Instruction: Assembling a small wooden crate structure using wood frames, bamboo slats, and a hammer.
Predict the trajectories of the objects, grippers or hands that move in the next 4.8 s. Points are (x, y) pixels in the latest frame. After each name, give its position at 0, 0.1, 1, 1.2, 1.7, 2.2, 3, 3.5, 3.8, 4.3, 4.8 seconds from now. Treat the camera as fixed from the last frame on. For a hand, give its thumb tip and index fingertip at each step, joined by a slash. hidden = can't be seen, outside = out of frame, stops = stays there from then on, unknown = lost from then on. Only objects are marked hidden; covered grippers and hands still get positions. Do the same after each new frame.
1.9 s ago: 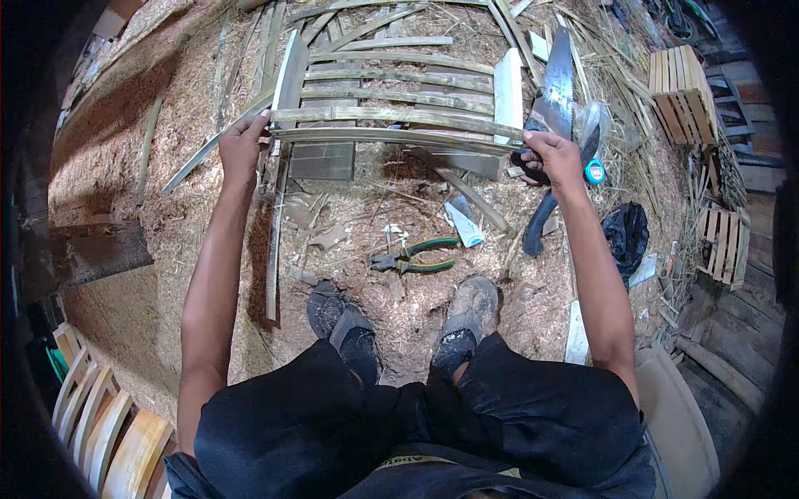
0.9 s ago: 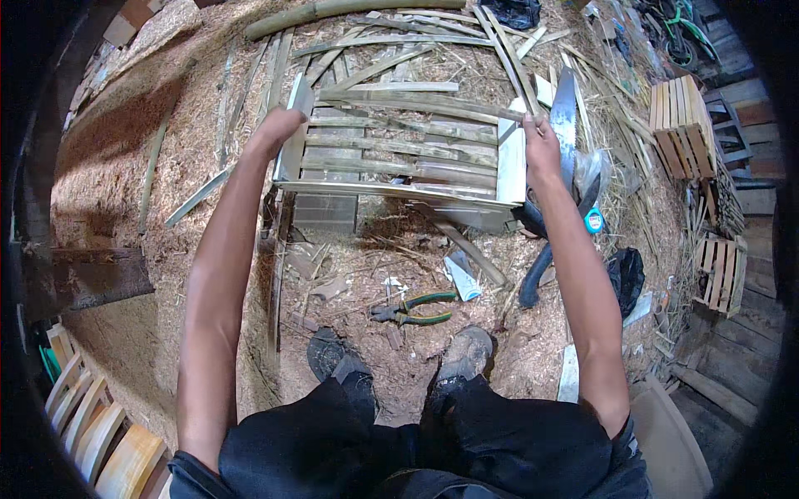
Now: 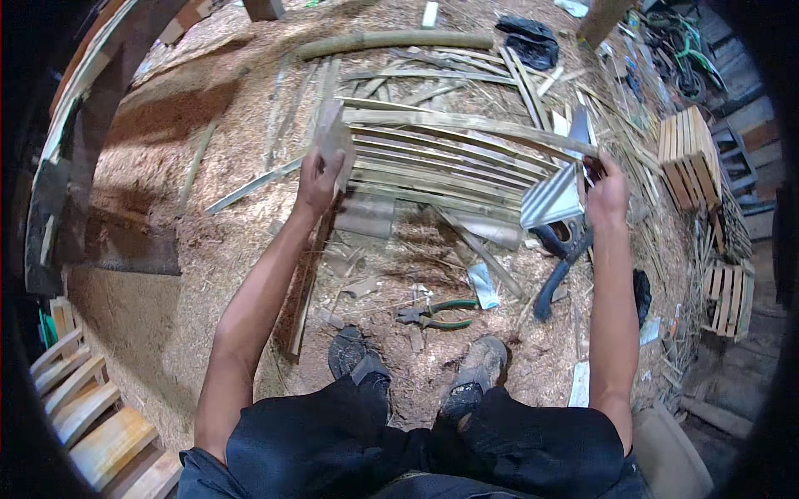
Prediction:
bamboo slat: (474, 124) (475, 115) (472, 110) (465, 113) (467, 123) (460, 136) (458, 146) (457, 140) (458, 143) stops
unfinished slatted wooden crate: (443, 165) (442, 161) (451, 162) (450, 163) (450, 167) (444, 175) (443, 184) stops
left hand: (342, 149)/(339, 137) (321, 130)/(333, 115) (325, 98)/(325, 91) (320, 101)/(321, 92) (324, 100)/(324, 94) (321, 113)/(320, 113) (317, 125)/(317, 125) (320, 122)/(317, 122) unknown
right hand: (601, 151)/(592, 150) (601, 149)/(592, 149) (601, 140)/(584, 156) (583, 146)/(577, 147) (585, 162)/(582, 157) (578, 170)/(575, 170) (578, 175)/(581, 179) (569, 168)/(576, 171) (507, 162)/(517, 162) (577, 190)/(572, 191) (579, 184)/(576, 185)

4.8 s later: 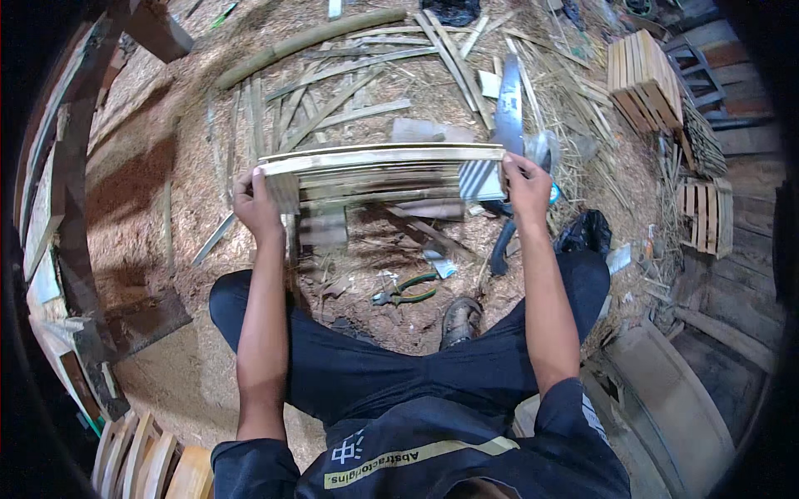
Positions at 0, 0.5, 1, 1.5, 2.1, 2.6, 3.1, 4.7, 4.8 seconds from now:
bamboo slat: (381, 156) (381, 155) (380, 155) (379, 151) (380, 149) (380, 148) (380, 148) (381, 129) (381, 129)
unfinished slatted wooden crate: (381, 181) (380, 181) (380, 182) (380, 181) (380, 180) (380, 179) (380, 180) (374, 163) (374, 163)
left hand: (255, 170)/(258, 170) (257, 167)/(258, 164) (256, 166)/(259, 165) (253, 165)/(256, 165) (253, 164)/(256, 164) (254, 162)/(257, 163) (255, 159)/(258, 162) (528, 216)/(539, 207) (532, 205)/(543, 195)
right hand: (507, 157)/(505, 155) (507, 156)/(505, 158) (505, 158)/(502, 161) (503, 156)/(503, 157) (502, 154)/(501, 156) (503, 150)/(503, 153) (502, 153)/(500, 156) (543, 183)/(544, 184) (545, 184)/(546, 183)

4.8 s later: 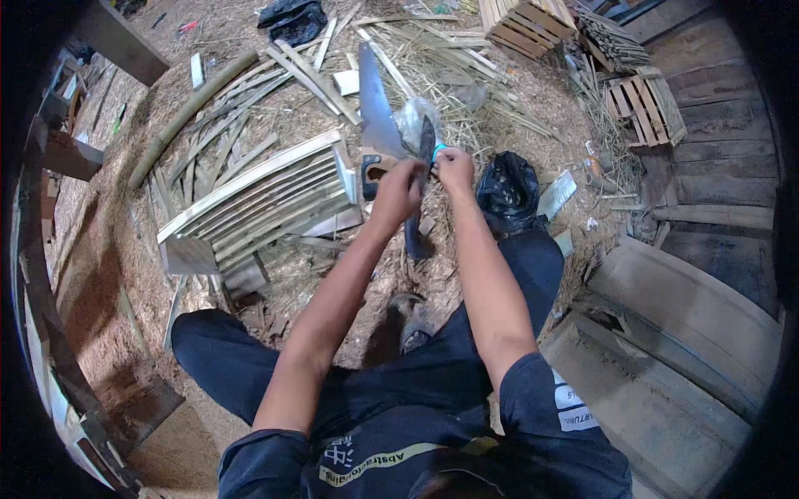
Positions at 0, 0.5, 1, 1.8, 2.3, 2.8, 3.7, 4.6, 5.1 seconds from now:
clear plastic bag of nails: (417, 119) (406, 120) (410, 122) (411, 125) (400, 120) (403, 123) (405, 126) (409, 120) (409, 120)
left hand: (415, 178)/(421, 164) (401, 125)/(400, 120) (405, 134)/(402, 120) (406, 134)/(405, 121) (402, 134)/(395, 115) (400, 137)/(395, 117) (398, 132)/(393, 115) (414, 123)/(415, 120) (403, 121)/(410, 118)
right hand: (435, 151)/(438, 150) (415, 122)/(413, 119) (419, 126)/(418, 122) (410, 129)/(409, 120) (404, 126)/(401, 115) (402, 123)/(401, 116) (404, 112)/(406, 107) (437, 120)/(427, 120) (423, 123)/(419, 124)

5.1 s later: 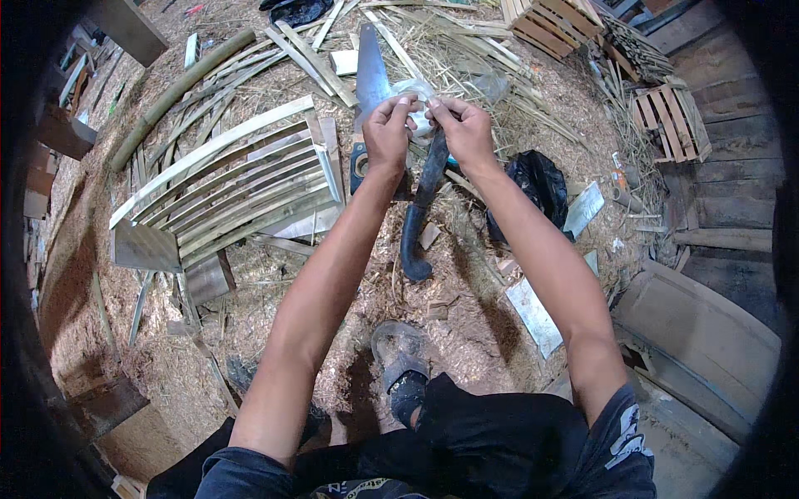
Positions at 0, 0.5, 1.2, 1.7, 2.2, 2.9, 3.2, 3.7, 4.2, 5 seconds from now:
wooden-handled hammer: (286, 245) (286, 245) (286, 245) (286, 245) (286, 245) (286, 245) (286, 245) (286, 245) (282, 251) (359, 131)
left hand: (406, 99)/(415, 97) (387, 176)/(392, 178) (386, 171)/(391, 170) (402, 118)/(392, 103) (409, 119)/(399, 100) (404, 120)/(396, 99) (403, 119)/(395, 99) (425, 96)/(422, 95) (242, 240)/(241, 226) (170, 247)/(162, 244)
right hand: (431, 102)/(426, 104) (404, 173)/(397, 175) (397, 181)/(394, 171) (416, 109)/(413, 106) (408, 111)/(413, 105) (412, 104)/(415, 104) (416, 100)/(416, 100) (435, 103)/(428, 104) (312, 266)/(306, 247) (339, 168)/(367, 143)

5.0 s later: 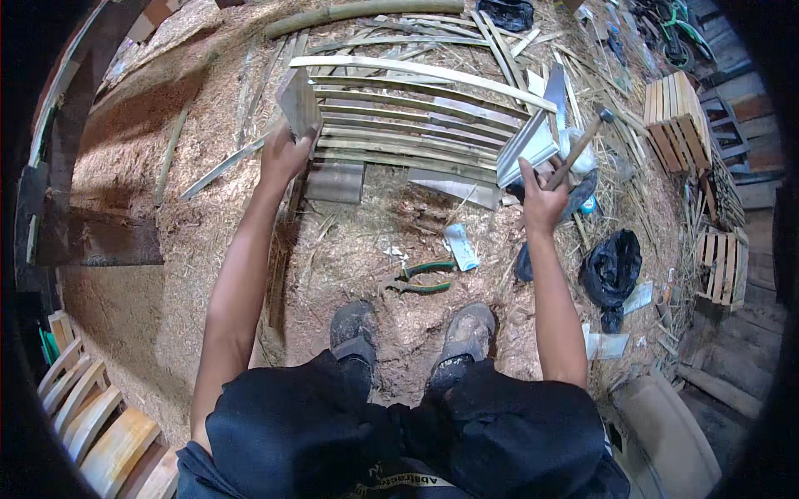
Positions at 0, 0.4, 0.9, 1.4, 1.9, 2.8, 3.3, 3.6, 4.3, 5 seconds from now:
bamboo slat: (427, 70) (428, 78) (429, 79) (431, 66) (413, 69) (444, 85) (444, 96) (439, 98) (434, 80) (431, 80)
wooden-handled hammer: (577, 152) (547, 158) (548, 167) (592, 161) (598, 99) (591, 116) (603, 108) (599, 93) (579, 50) (585, 83)
left hand: (316, 129)/(302, 122) (313, 141)/(306, 147) (314, 142)/(305, 144) (328, 139)/(335, 148) (543, 58)/(537, 56) (548, 97)/(545, 92) (542, 108)/(537, 99) (536, 110)/(529, 101) (535, 112)/(535, 95) (541, 110)/(536, 95)
right hand: (525, 163)/(548, 159) (513, 170)/(522, 170) (514, 174)/(525, 176) (551, 178)/(550, 181) (555, 102)/(553, 110) (554, 118)/(552, 121) (550, 128)/(545, 128) (546, 128)/(540, 131) (547, 101)/(549, 109) (543, 103)/(544, 111)

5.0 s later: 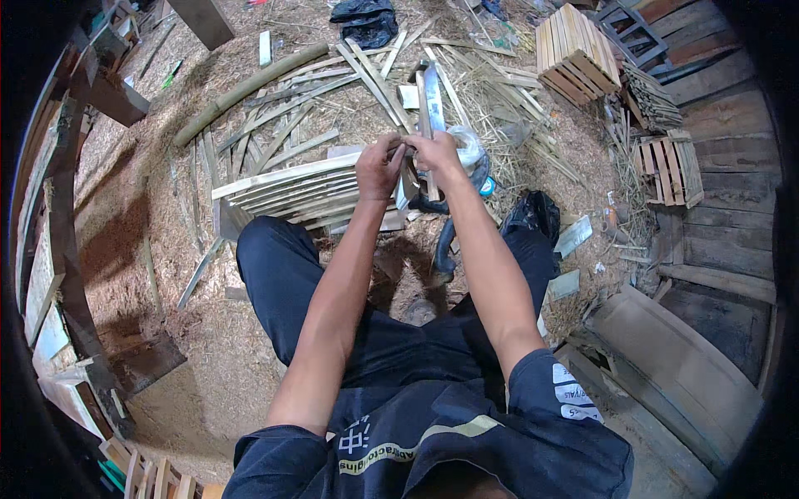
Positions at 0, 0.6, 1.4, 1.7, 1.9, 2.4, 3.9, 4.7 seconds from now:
bamboo slat: (310, 168) (313, 176) (315, 186) (312, 187) (312, 187) (311, 187) stops
wooden-handled hammer: (426, 119) (431, 124) (434, 134) (432, 134) (434, 133) (434, 132) (404, 129) (433, 171)
left hand: (405, 146)/(396, 135) (406, 165)/(404, 155) (409, 171)/(405, 165) (408, 172)/(403, 165) (408, 173)/(403, 165) (408, 172)/(404, 164) (407, 164)/(405, 155) (407, 162)/(404, 155)
right hand: (406, 136)/(410, 141) (420, 150)/(425, 148) (422, 164)/(428, 163) (422, 163)/(427, 161) (422, 163)/(427, 162) (421, 160)/(427, 161) (420, 161)/(424, 153) (441, 207)/(445, 191)

